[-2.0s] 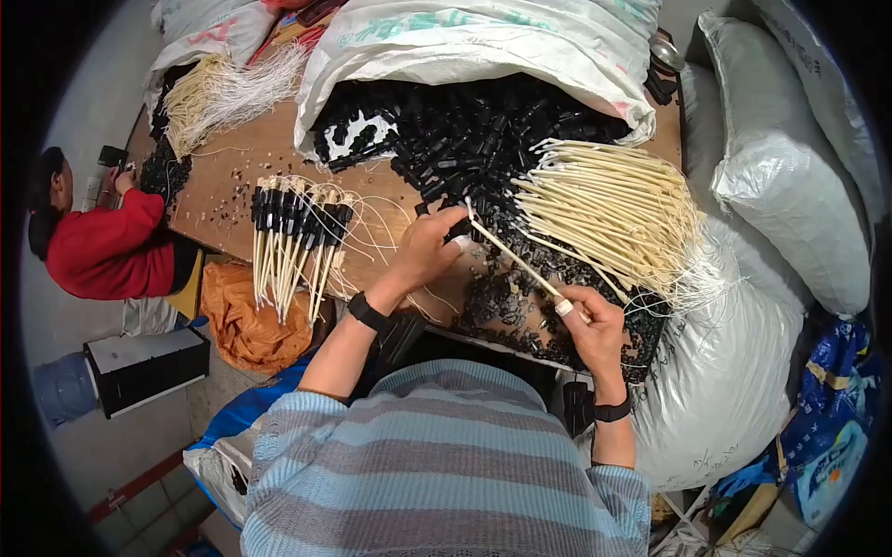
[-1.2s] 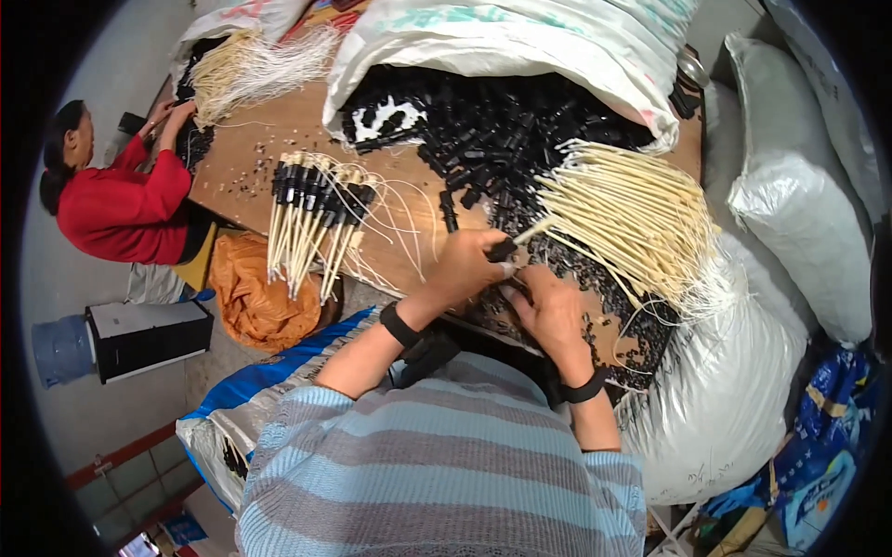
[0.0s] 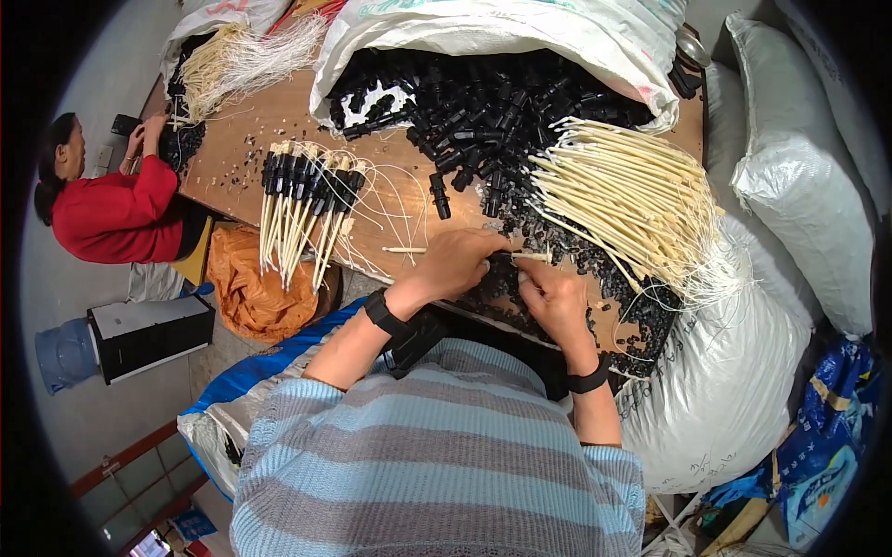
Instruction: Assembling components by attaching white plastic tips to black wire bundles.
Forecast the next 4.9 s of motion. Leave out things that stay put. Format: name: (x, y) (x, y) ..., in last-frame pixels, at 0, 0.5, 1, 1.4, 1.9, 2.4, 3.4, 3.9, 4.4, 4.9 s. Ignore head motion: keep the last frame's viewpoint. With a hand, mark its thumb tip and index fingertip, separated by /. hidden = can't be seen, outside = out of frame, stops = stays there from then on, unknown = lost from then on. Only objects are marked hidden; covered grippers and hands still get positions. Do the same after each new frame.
cream plastic rod with string: (467, 253) (485, 259) (486, 256) (482, 277) (469, 276) (464, 282) (471, 272) (469, 255) (465, 250) (471, 255)
black plastic sleeve: (498, 256) (500, 259) (504, 261) (513, 279) (498, 277) (486, 286) (508, 276) (504, 255) (496, 247) (506, 254)
left hand: (480, 262)/(508, 246) (497, 265)/(525, 237) (488, 260)/(501, 248) (475, 240)/(494, 237) (493, 268)/(501, 260) (475, 270)/(487, 264) (459, 209)/(462, 202) (513, 253)/(522, 237) (502, 252)/(509, 244) (499, 261)/(523, 239)
right hand: (526, 273)/(521, 260) (517, 272)/(513, 252) (516, 265)/(514, 252) (528, 276)/(524, 267) (508, 272)/(504, 262) (496, 281)/(490, 274) (522, 267)/(518, 271) (518, 256)/(513, 253) (516, 256)/(517, 252) (543, 265)/(540, 236)

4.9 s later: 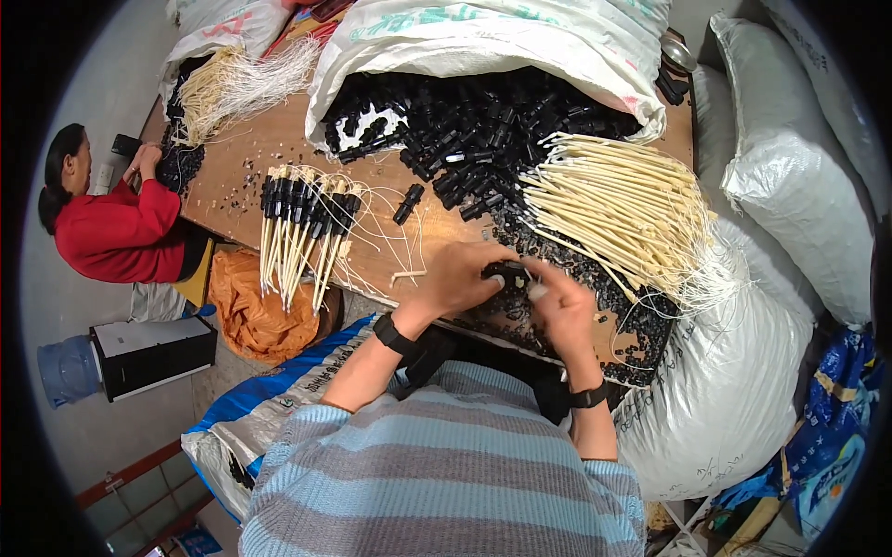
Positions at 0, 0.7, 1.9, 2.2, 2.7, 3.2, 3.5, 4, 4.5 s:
cream plastic rod with string: (467, 274) (326, 232) hidden hidden hidden hidden hidden hidden hidden
black plastic sleeve: (502, 272) (359, 221) hidden hidden hidden hidden hidden hidden hidden
cream plastic rod with string: hidden hidden (496, 267) (476, 269) (461, 259) (444, 265) (451, 275) (452, 275) (458, 292)
black plastic sleeve: (408, 203) (408, 203) (468, 253) (470, 253) (473, 252) (478, 265) (481, 280) (476, 285) (479, 302)
left hand: (495, 279)/(518, 256) (358, 226)/(359, 213) (466, 244)/(480, 234) (509, 280)/(526, 270) (474, 269)/(481, 253) (463, 272)/(486, 254) (468, 288)/(500, 262) (465, 277)/(471, 267) (467, 295)/(476, 288)
right hand: (537, 281)/(534, 253) (507, 261)/(510, 256) (533, 291)/(511, 262) (530, 267)/(537, 260) (501, 288)/(503, 275) (507, 279)/(505, 270) (494, 285)/(494, 273) (494, 284)/(498, 275) (488, 292)/(485, 282)

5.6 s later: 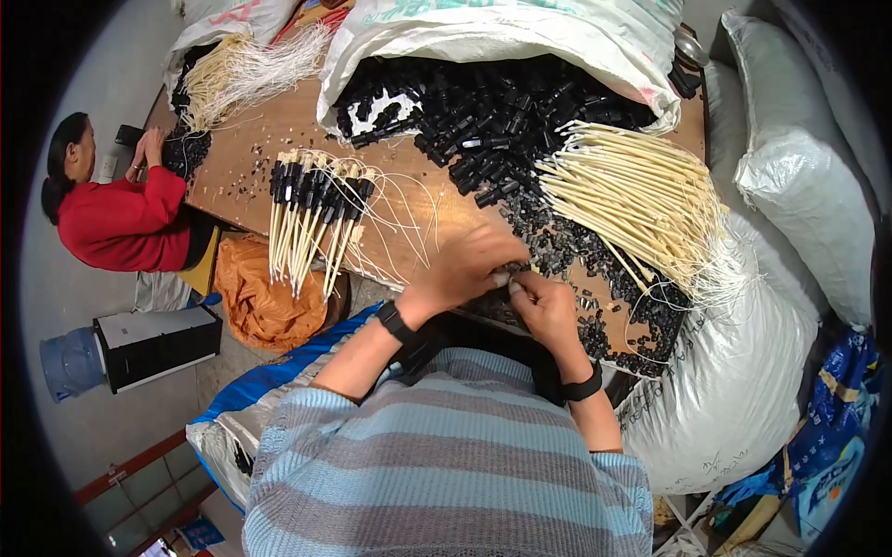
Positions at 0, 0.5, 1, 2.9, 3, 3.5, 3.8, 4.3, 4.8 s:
cream plastic rod with string: (477, 281) (470, 271) (487, 260) (468, 258) (460, 258) (304, 230) (306, 232) (308, 236) (311, 239)
black plastic sleeve: (507, 285) (516, 275) (520, 265) (518, 268) (510, 266) (312, 191) (315, 194) (319, 197) (322, 201)
cream plastic rod with string: hidden hidden hidden hidden hidden hidden (618, 253) (564, 230) (565, 235)
black plastic sleeve: hidden hidden hidden hidden hidden hidden (476, 188) (464, 205) (456, 199)
left hand: (499, 276)/(517, 266) (426, 229)/(433, 220) (513, 248)/(525, 237) (500, 261)/(523, 243) (496, 263)/(520, 245) (333, 199)/(319, 180) (475, 207)/(492, 181) (439, 211)/(445, 181) (317, 223)/(308, 192)
right hand: (515, 285)/(513, 277) (531, 270)/(526, 274) (530, 259)/(524, 258) (531, 266)/(540, 253) (526, 270)/(535, 255) (495, 276)/(496, 252) (622, 255)/(625, 247) (579, 244)/(579, 232) (522, 239)/(517, 224)

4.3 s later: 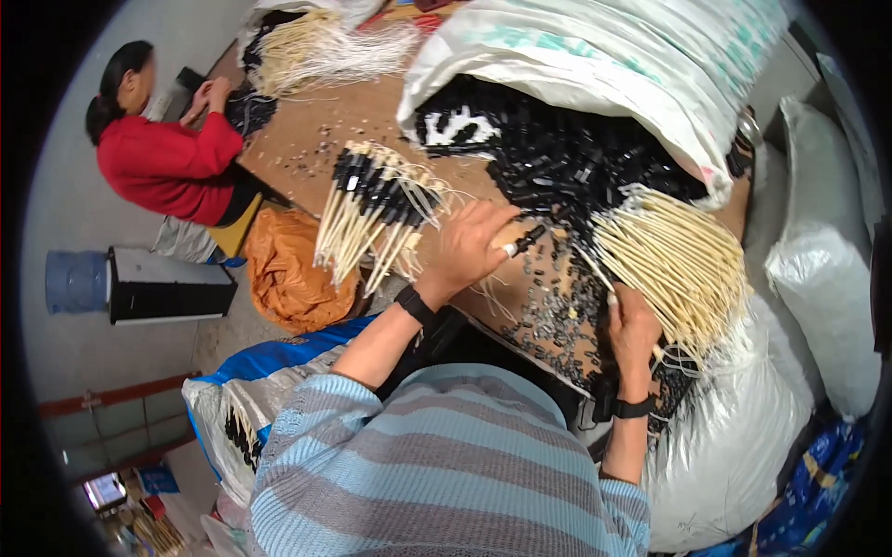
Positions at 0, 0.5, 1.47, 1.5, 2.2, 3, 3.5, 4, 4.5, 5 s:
cream plastic rod with string: (366, 229) (366, 233) (437, 251) (437, 251) (374, 216) hidden hidden hidden hidden hidden
black plastic sleeve: (385, 195) (387, 199) (488, 247) (487, 247) (396, 192) hidden hidden hidden hidden hidden
cream plastic rod with string: (605, 281) (607, 286) (612, 299) (612, 299) (612, 299) (569, 282) (566, 290) (564, 314) (511, 278) (496, 275)
black plastic sleeve: (527, 240) (521, 232) (521, 232) (521, 232) (521, 232) (494, 235) (512, 247) (513, 282) (538, 267) (528, 277)
left hand: (498, 238)/(510, 211) (376, 219)/(375, 187) (475, 254)/(493, 222) (475, 255)/(493, 223) (405, 204)/(402, 176) (490, 246)/(501, 228) (510, 260)/(530, 243) (511, 289)/(532, 287) (526, 275)/(531, 267) (510, 284)/(535, 269)
right hand: (616, 297)/(618, 285) (569, 282)/(568, 267) (515, 252)/(518, 253) (515, 251)/(518, 254) (506, 328)/(503, 310) (581, 311)/(580, 295) (586, 318)/(581, 299) (587, 332)/(600, 300) (545, 320)/(551, 300) (562, 302)/(562, 289)

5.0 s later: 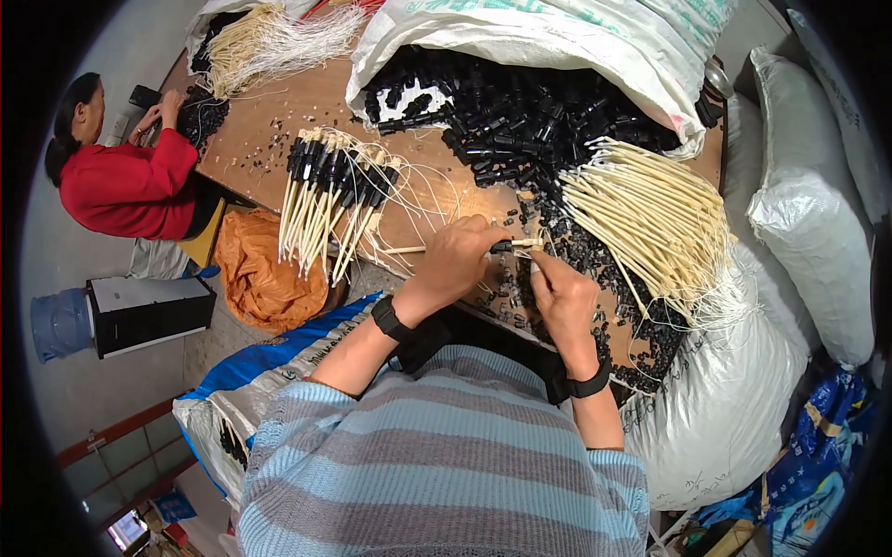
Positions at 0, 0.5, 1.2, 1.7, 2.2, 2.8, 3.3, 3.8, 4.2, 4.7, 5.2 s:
cream plastic rod with string: (463, 246) (468, 255) (490, 269) (487, 247) (490, 252) (482, 248) (416, 237) (383, 231) stops
black plastic sleeve: (498, 245) (505, 267) (525, 276) (525, 253) (521, 253) (519, 255) (457, 221) (399, 198) stops
cream plastic rod with string: hidden hidden hidden hidden hidden hidden hidden (620, 272) (574, 258) (547, 256) (546, 272)
black plastic sleeve: hidden hidden hidden hidden hidden hidden hidden (492, 175) (499, 213) (488, 214) (498, 245)
left hand: (480, 254)/(504, 236) (491, 269)/(518, 250) (489, 218)/(508, 206) (527, 252)/(530, 244) (520, 255)/(527, 243) (511, 262)/(527, 250) (455, 223)/(460, 211) (484, 192)/(505, 176) (500, 218)/(512, 204) (486, 225)/(497, 212) (506, 246)/(518, 233)
right hand: (536, 267)/(535, 254) (522, 275)/(517, 255) (539, 272)/(538, 270) (535, 257)/(528, 256) (534, 261)/(535, 255) (550, 279)/(540, 260) (547, 254)/(552, 249) (615, 273)/(622, 269) (590, 280)/(590, 272) (572, 296)/(567, 276) (570, 282)/(585, 248)

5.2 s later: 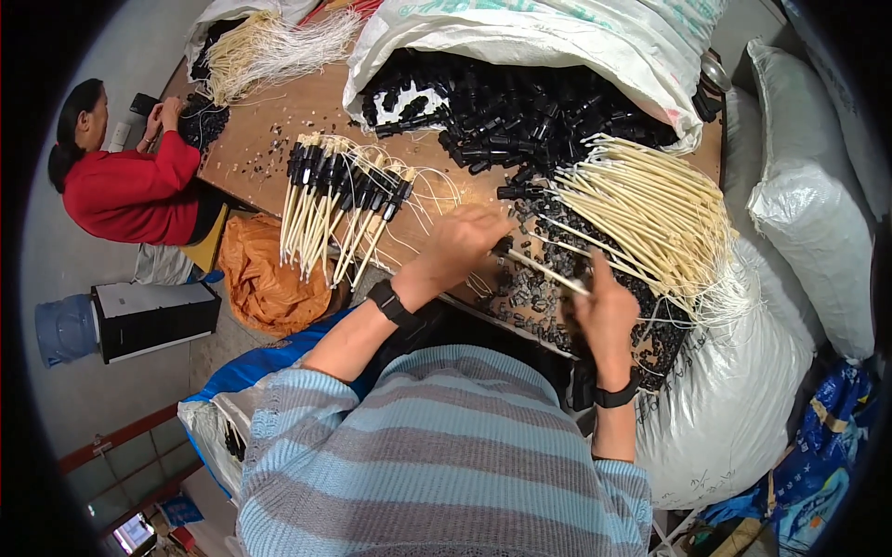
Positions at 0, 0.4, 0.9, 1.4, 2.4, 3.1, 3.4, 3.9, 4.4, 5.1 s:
cream plastic rod with string: (546, 272) (446, 238) (464, 248) (465, 256) (493, 277) (481, 255) (488, 252) (500, 255) (449, 236) (475, 248)
black plastic sleeve: (498, 245) (470, 218) (501, 243) (511, 261) (533, 276) (526, 261) (530, 267) (538, 266) (485, 219) (513, 242)
left hand: (506, 246)/(518, 232) (480, 236)/(485, 219) (486, 253)/(510, 230) (493, 263)/(523, 242) (491, 224)/(510, 210) (524, 261)/(535, 247) (520, 263)/(535, 254) (516, 266)/(545, 250) (493, 232)/(505, 216) (497, 253)/(520, 233)
right hand: (570, 281)/(585, 247) (593, 286)/(595, 284) (540, 270)/(539, 260) (534, 271)/(535, 261) (548, 267)/(546, 265) (541, 265)/(541, 256) (564, 267)/(561, 257) (612, 265)/(613, 256) (609, 271)/(597, 256) (552, 261)/(551, 250)

